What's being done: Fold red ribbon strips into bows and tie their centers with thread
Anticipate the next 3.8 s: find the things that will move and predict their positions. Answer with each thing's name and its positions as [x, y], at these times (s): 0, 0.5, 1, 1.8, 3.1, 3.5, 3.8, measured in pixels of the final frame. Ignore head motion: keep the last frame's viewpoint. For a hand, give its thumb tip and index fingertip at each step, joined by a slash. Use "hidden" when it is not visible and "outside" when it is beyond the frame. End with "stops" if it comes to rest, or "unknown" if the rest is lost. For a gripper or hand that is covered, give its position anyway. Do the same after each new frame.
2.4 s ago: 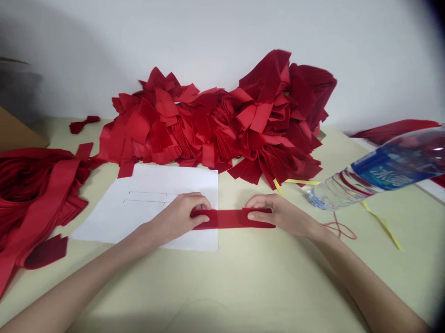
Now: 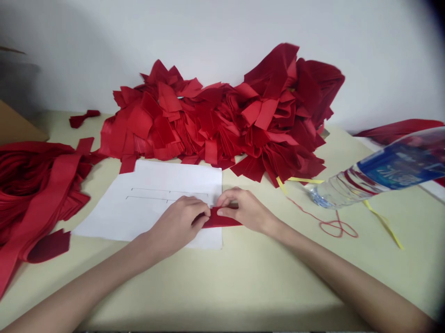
left hand: [205, 215]/[210, 224] [207, 215]/[210, 224] [209, 221]/[210, 230] [215, 218]/[211, 229] stops
right hand: [219, 210]/[219, 210] [220, 211]/[218, 211] [238, 192]/[235, 191] [267, 226]/[256, 223] [267, 213]/[260, 203] [222, 209]/[218, 212] [222, 216]/[219, 212]

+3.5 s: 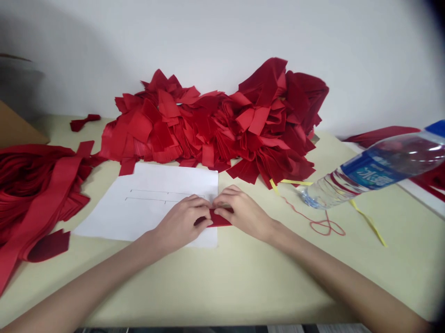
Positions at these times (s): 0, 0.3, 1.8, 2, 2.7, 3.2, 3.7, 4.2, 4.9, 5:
red ribbon strip: [217, 219] [215, 218] [215, 222] [215, 222] [214, 220] [213, 220] [213, 221] [213, 229] stops
left hand: [211, 217]/[210, 225] [210, 217]/[212, 225] [214, 211]/[211, 216] [211, 211]/[211, 214] [212, 213]/[210, 219] [212, 213]/[210, 219] [211, 210]/[211, 218] [209, 238]/[207, 248] [209, 225]/[204, 238] [208, 223]/[203, 236]
right hand: [218, 209]/[214, 211] [218, 215]/[215, 212] [219, 212]/[218, 214] [221, 212]/[219, 215] [219, 211]/[214, 215] [218, 213]/[219, 218] [218, 213]/[218, 217] [220, 238]/[217, 246] [218, 227]/[214, 231] [219, 226]/[214, 229]

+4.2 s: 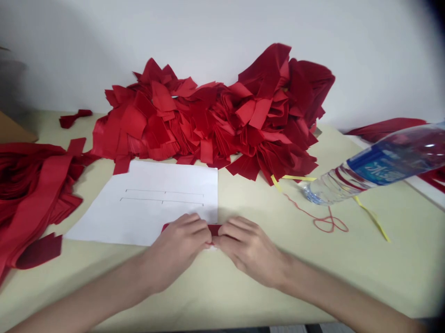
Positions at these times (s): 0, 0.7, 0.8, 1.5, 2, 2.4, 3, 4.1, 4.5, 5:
red ribbon strip: [213, 229] [213, 232] [213, 231] [215, 225] [214, 227] [212, 226] [210, 226] [210, 227] [212, 225] [209, 221]
left hand: [209, 239]/[208, 250] [209, 226]/[204, 240] [208, 224]/[202, 237] [206, 231]/[206, 239] [206, 239]/[208, 242] [208, 230]/[207, 236] [201, 221]/[201, 231] [211, 228]/[204, 234] [206, 222]/[203, 231] [207, 221]/[205, 227]
right hand: [221, 240]/[217, 247] [219, 228]/[215, 231] [219, 226]/[215, 230] [222, 229]/[225, 234] [222, 235]/[222, 234] [217, 227]/[220, 227] [216, 223]/[217, 225] [216, 225]/[216, 223] [214, 232]/[214, 223] [212, 219]/[219, 219]

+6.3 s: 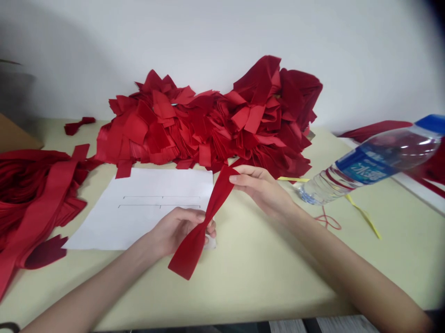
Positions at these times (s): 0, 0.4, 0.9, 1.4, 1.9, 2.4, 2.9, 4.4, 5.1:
red ribbon strip: [206, 221] [191, 196] [187, 192] [195, 200] [200, 206] [199, 204] [200, 205] stops
thin red thread: [326, 220] [326, 220] [326, 220] [316, 221] [301, 223] [268, 207] [265, 209] [283, 208] [263, 210]
left hand: [204, 220]/[208, 226] [190, 192]/[193, 191] [186, 188]/[187, 188] [195, 198]/[198, 198] [199, 203]/[204, 207] [198, 202]/[200, 208] [202, 202]/[199, 212] [200, 204]/[207, 208] [203, 204]/[208, 209]
right hand: [234, 175]/[229, 173] [211, 205]/[204, 202] [218, 218]/[217, 222] [293, 202]/[292, 207] [238, 204]/[237, 209] [210, 200]/[209, 206] [202, 212]/[204, 219] [210, 200]/[213, 207] [203, 203]/[205, 212]

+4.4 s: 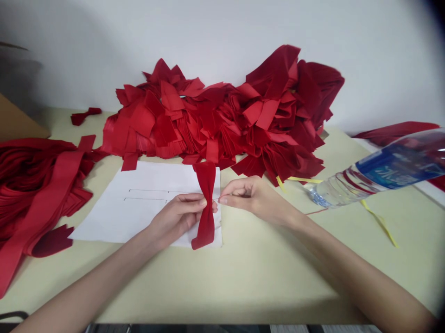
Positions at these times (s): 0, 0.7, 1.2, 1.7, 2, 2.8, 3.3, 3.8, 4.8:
red ribbon strip: [209, 203] [212, 203] [212, 204] [214, 208] [216, 208] [210, 204] [210, 212] [219, 258] [213, 237]
thin red thread: [309, 213] [289, 213] [288, 213] [292, 213] [294, 213] [313, 210] [316, 209] [305, 210] [305, 204]
left hand: [209, 201]/[216, 206] [212, 202]/[217, 207] [213, 204]/[215, 207] [214, 207]/[210, 208] [214, 207]/[213, 209] [210, 200]/[214, 206] [210, 207]/[212, 208] [221, 255]/[211, 235] [216, 232]/[208, 217]
right hand: [220, 198]/[222, 205] [213, 201]/[214, 210] [218, 203]/[223, 212] [220, 206]/[225, 215] [223, 206]/[229, 214] [225, 201]/[226, 210] [231, 218]/[234, 225] [229, 233]/[230, 233] [228, 223]/[226, 227]

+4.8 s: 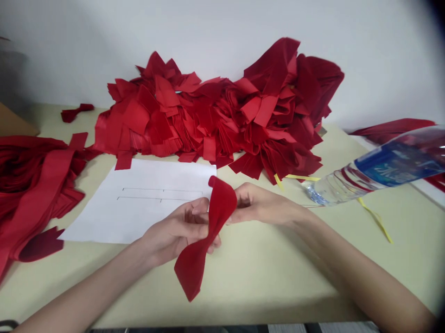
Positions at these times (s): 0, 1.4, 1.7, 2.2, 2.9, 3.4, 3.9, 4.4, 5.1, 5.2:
red ribbon strip: [209, 240] [224, 251] [224, 258] [210, 219] [212, 217] [208, 210] [207, 206] [207, 203] [207, 206] [208, 208]
thin red thread: [306, 206] [297, 207] [293, 206] [302, 202] [299, 201] [224, 202] [229, 194] [290, 203] [285, 200] [285, 200]
left hand: [212, 235]/[204, 218] [227, 249]/[211, 230] [230, 251]/[219, 239] [213, 216]/[215, 209] [216, 216]/[208, 213] [209, 205]/[215, 202] [207, 202]/[214, 202] [208, 200]/[214, 200] [210, 202]/[213, 201] [217, 214]/[220, 218]
right hand: [225, 224]/[223, 227] [221, 232]/[218, 233] [219, 232]/[222, 239] [226, 212]/[229, 220] [224, 217]/[225, 225] [231, 202]/[232, 212] [257, 176]/[247, 187] [225, 199]/[238, 212] [224, 188]/[234, 205] [230, 180]/[236, 196]

